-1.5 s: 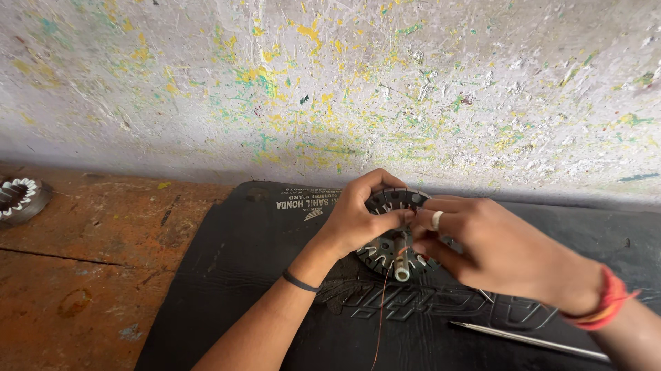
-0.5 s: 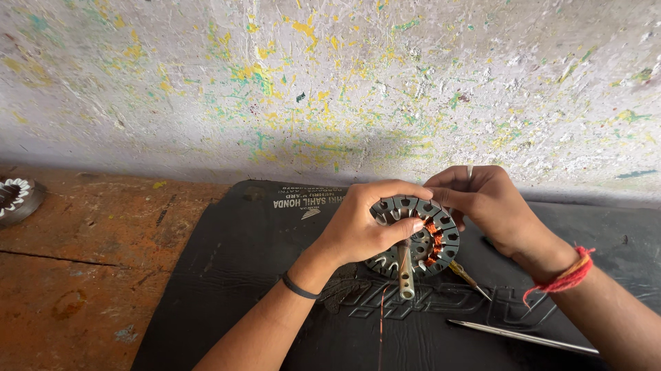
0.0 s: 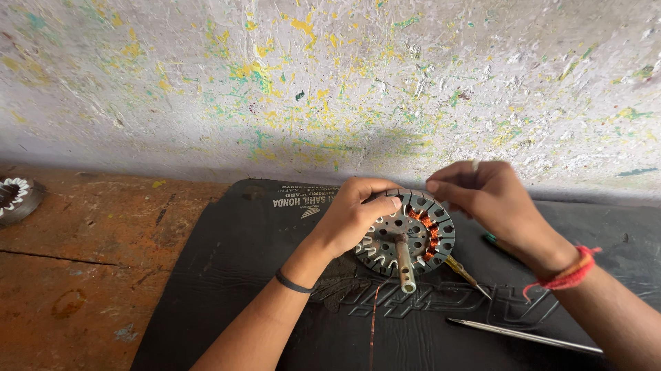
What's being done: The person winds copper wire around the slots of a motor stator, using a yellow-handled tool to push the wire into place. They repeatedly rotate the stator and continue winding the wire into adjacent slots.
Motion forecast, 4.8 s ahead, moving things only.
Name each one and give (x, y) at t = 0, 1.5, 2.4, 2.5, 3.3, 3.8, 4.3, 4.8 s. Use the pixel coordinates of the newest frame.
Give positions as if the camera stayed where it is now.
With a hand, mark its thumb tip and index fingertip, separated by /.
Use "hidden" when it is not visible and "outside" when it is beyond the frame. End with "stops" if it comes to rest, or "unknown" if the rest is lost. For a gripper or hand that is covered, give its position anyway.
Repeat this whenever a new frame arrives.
thin copper wire: (373, 314) (380, 308) (466, 262) (463, 262) (463, 271) (457, 293) (437, 297) (427, 301)
left hand: (396, 202)/(408, 202) (402, 198)/(415, 188) (419, 223)/(422, 193) (423, 228)/(428, 185) (427, 227)/(427, 191) (426, 228)/(424, 205) (399, 211)/(413, 197) (393, 212)/(415, 200)
right hand: (435, 192)/(430, 188) (433, 286)/(413, 263) (442, 190)/(440, 184) (438, 192)/(437, 186) (429, 211)/(426, 196) (440, 234)/(453, 227) (411, 248)/(414, 240) (407, 239)/(413, 234)

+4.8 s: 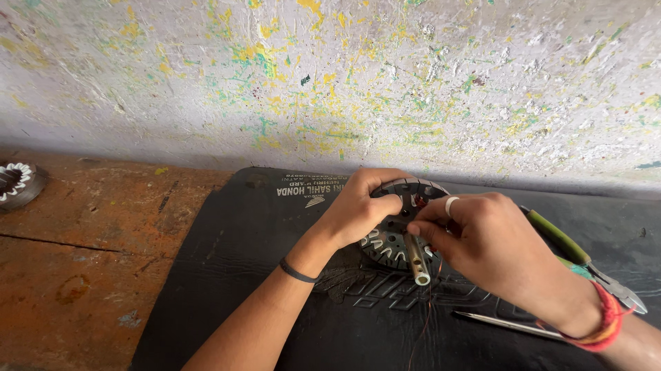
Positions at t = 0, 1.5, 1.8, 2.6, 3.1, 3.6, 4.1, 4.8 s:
motor stator with shaft and copper coils: (407, 226) (408, 224) (411, 224) (409, 213) (390, 214) (387, 216) (378, 218) (385, 216)
yellow-handled screwdriver: (466, 263) (466, 263) (466, 257) (466, 217) (486, 154) (414, 156) (395, 179) (457, 157)
thin copper wire: (432, 294) (364, 349) (369, 323) (351, 344) hidden hidden hidden hidden
left hand: (397, 203)/(420, 190) (413, 207)/(419, 180) (415, 206)/(421, 181) (398, 202)/(410, 176) (364, 191)/(404, 167) (362, 189)/(403, 161) (362, 187)/(401, 169) (356, 190)/(395, 163)
right hand: (412, 230)/(418, 225) (485, 247)/(485, 237) (450, 250)/(459, 234) (470, 237)/(464, 217) (476, 163)/(501, 140) (398, 171)/(410, 152) (382, 191)/(401, 173) (455, 179)/(468, 177)

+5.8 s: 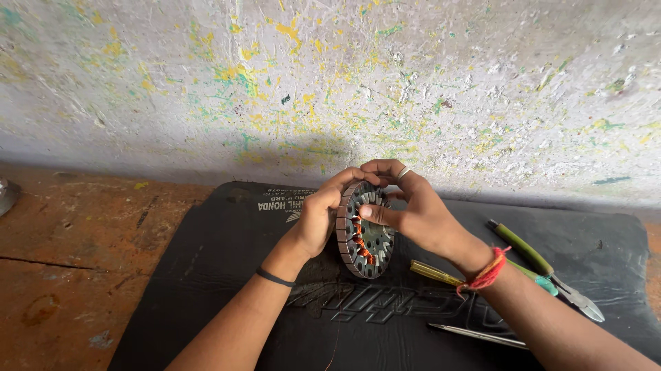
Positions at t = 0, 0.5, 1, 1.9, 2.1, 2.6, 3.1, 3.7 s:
motor stator with shaft and copper coils: (367, 230) (382, 208) (397, 193) (375, 209) (372, 209) (383, 213) (389, 216) (388, 216)
thin copper wire: (333, 356) (356, 324) (377, 296) (367, 295) (350, 295) (393, 296) (395, 301) (391, 303)
left hand: (343, 198)/(378, 183) (352, 191)/(358, 185) (370, 184)/(374, 170) (364, 179)/(365, 180) (375, 188)/(365, 183) (388, 202)/(378, 196) (388, 213)/(389, 177) (388, 211)/(391, 185)
right hand: (362, 210)/(364, 171) (390, 216)/(401, 197) (429, 169)/(424, 155) (395, 211)/(378, 192) (392, 217)/(380, 206) (419, 197)/(413, 193) (412, 179)/(407, 180) (417, 184)/(418, 184)

